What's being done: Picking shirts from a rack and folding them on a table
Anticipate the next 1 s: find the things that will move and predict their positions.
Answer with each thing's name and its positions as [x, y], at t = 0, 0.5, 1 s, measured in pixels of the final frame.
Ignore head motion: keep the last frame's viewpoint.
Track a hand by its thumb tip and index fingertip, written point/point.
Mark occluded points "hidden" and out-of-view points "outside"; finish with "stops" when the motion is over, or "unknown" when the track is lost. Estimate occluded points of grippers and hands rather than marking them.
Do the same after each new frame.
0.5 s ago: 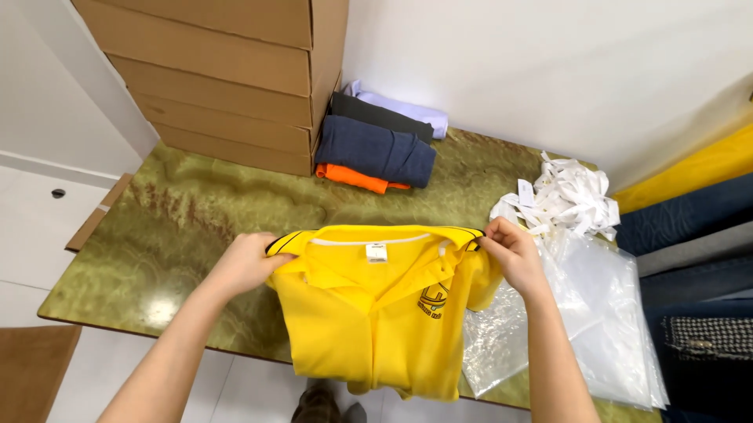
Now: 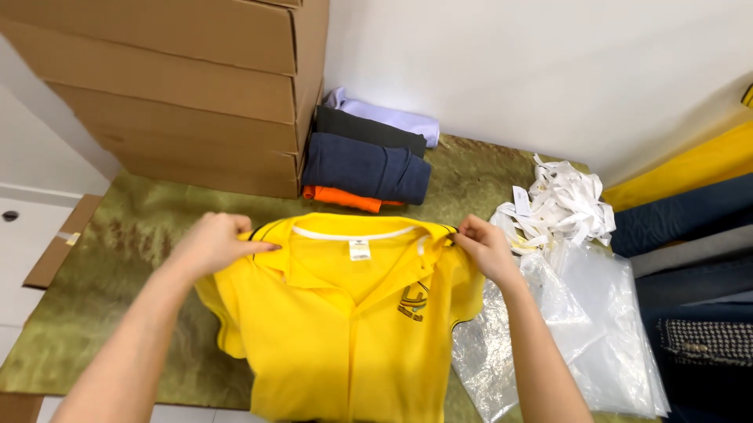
yellow polo shirt: [353, 327] [341, 302] [334, 292]
left hand: [271, 250]/[246, 249] [345, 248]/[331, 225] [412, 283]/[414, 254]
right hand: [457, 239]/[459, 238] [416, 225]/[420, 225] [527, 314]/[556, 330]

